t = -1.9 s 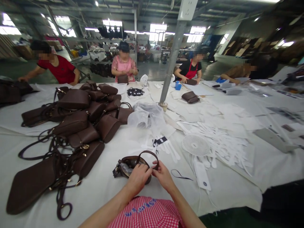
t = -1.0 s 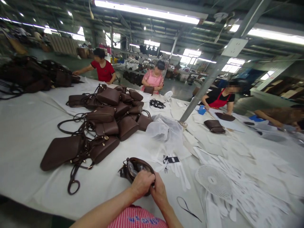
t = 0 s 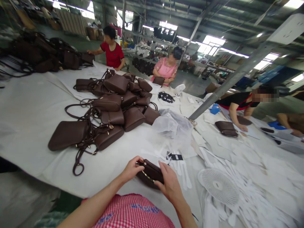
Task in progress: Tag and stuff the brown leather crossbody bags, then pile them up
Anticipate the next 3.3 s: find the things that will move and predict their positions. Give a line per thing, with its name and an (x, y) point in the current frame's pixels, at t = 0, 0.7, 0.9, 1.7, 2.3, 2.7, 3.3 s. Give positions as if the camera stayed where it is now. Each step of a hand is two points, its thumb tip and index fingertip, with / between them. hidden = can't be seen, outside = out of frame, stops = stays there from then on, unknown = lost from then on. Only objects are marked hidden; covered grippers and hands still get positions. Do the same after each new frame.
brown leather crossbody bag: (151, 174) (155, 178) (157, 178) (162, 183) stops
left hand: (143, 168)/(143, 164) (143, 172)/(146, 167) (145, 177)/(149, 170) (149, 184)/(152, 180) (149, 188)/(152, 184) (149, 188)/(156, 186) (151, 184)/(153, 187)
right hand: (159, 179)/(159, 164) (146, 172)/(144, 165) (151, 175)/(149, 168) (151, 187)/(146, 182) (159, 189)/(156, 188) stops

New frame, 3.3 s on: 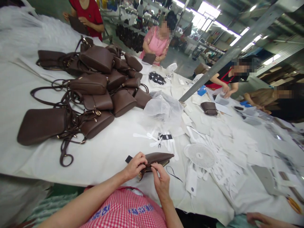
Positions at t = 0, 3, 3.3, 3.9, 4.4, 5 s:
brown leather crossbody bag: (156, 160) hidden (265, 188) stops
brown leather crossbody bag: (98, 101) (133, 142) (143, 151) (143, 152) (148, 162) (145, 155)
left hand: (145, 164)/(147, 166) (134, 144)/(136, 142) (148, 152)/(154, 149) (141, 164)/(147, 147) (138, 159)/(151, 158) (131, 153)/(136, 137)

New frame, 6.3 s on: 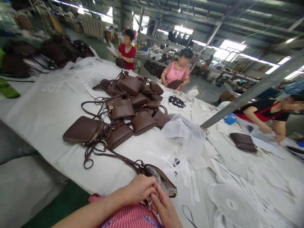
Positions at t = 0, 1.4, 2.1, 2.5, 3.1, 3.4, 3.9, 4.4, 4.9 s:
brown leather crossbody bag: (161, 182) (150, 184) (152, 184) (151, 184) (148, 180) stops
left hand: (153, 188)/(155, 192) (142, 163)/(144, 167) (141, 165)/(144, 162) (140, 164)/(141, 164) (140, 159)/(140, 157) (141, 159)/(143, 159) (138, 158)/(140, 159) stops
right hand: (153, 192)/(149, 183) (148, 162)/(149, 164) (146, 160)/(147, 163) (147, 161)/(145, 162) (142, 160)/(139, 163) (143, 160)/(141, 164) (143, 158)/(140, 161) stops

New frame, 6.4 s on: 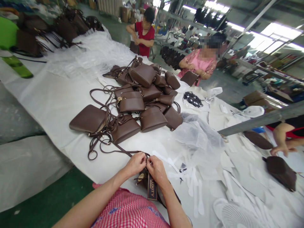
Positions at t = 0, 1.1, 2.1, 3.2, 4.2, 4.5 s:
brown leather crossbody bag: (152, 187) (159, 191) (157, 187) (165, 199) (186, 225) (178, 203)
black hang tag: (152, 189) hidden hidden (132, 183) (140, 188) (142, 190)
left hand: (144, 162)/(145, 164) (145, 166)/(148, 162) (142, 159)/(144, 160) (152, 145)/(153, 150) (151, 149)/(148, 146) (158, 163)/(158, 162)
right hand: (149, 161)/(147, 163) (156, 187)/(148, 184) (147, 164)/(146, 165) (153, 192)/(150, 184) unknown

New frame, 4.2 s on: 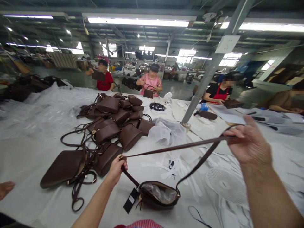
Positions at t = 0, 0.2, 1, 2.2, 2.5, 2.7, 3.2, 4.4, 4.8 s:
brown leather crossbody bag: (159, 195) (157, 188) (154, 191) (149, 185) (150, 183) (153, 186) (155, 180) (156, 175) (154, 183)
black hang tag: (131, 200) (131, 198) (128, 196) (128, 190) (128, 188) (128, 188) (132, 187) hidden (130, 197)
left hand: (128, 159)/(126, 159) (134, 166)/(135, 165) (125, 152)/(128, 161) (143, 152)/(141, 160) (141, 150)/(137, 154) (153, 167)/(150, 160) (154, 174)/(157, 171) (150, 164)/(144, 172) (154, 167)/(149, 173)

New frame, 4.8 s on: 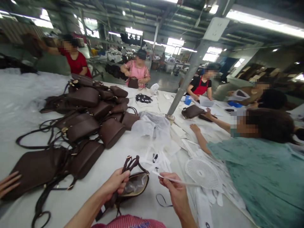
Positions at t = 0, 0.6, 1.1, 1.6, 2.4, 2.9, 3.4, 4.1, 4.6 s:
brown leather crossbody bag: (132, 187) (120, 210) (125, 199) (128, 196) (120, 201) (118, 203) (124, 200) (121, 197) (119, 197)
black hang tag: (103, 210) hidden hidden hidden hidden hidden (89, 216) stops
white wrapping strip: (178, 181) (133, 190) (135, 193) (134, 195) (138, 197) (135, 203) (133, 194) (131, 185) (123, 180)
left hand: (133, 170)/(128, 176) (133, 185)/(127, 186) (133, 180)/(129, 182) (128, 172)/(121, 178) (125, 179)/(122, 185) (125, 190)/(124, 196) (131, 194)/(132, 193) (120, 171)/(121, 180) (123, 177)/(121, 185)
right hand: (164, 178)/(163, 180) (132, 192)/(137, 188) (131, 188)/(132, 184) (157, 167)/(159, 168) (128, 183)/(130, 189) (125, 184)/(126, 190) (125, 180)/(127, 183) (126, 187)/(128, 185) (122, 187)/(121, 192)

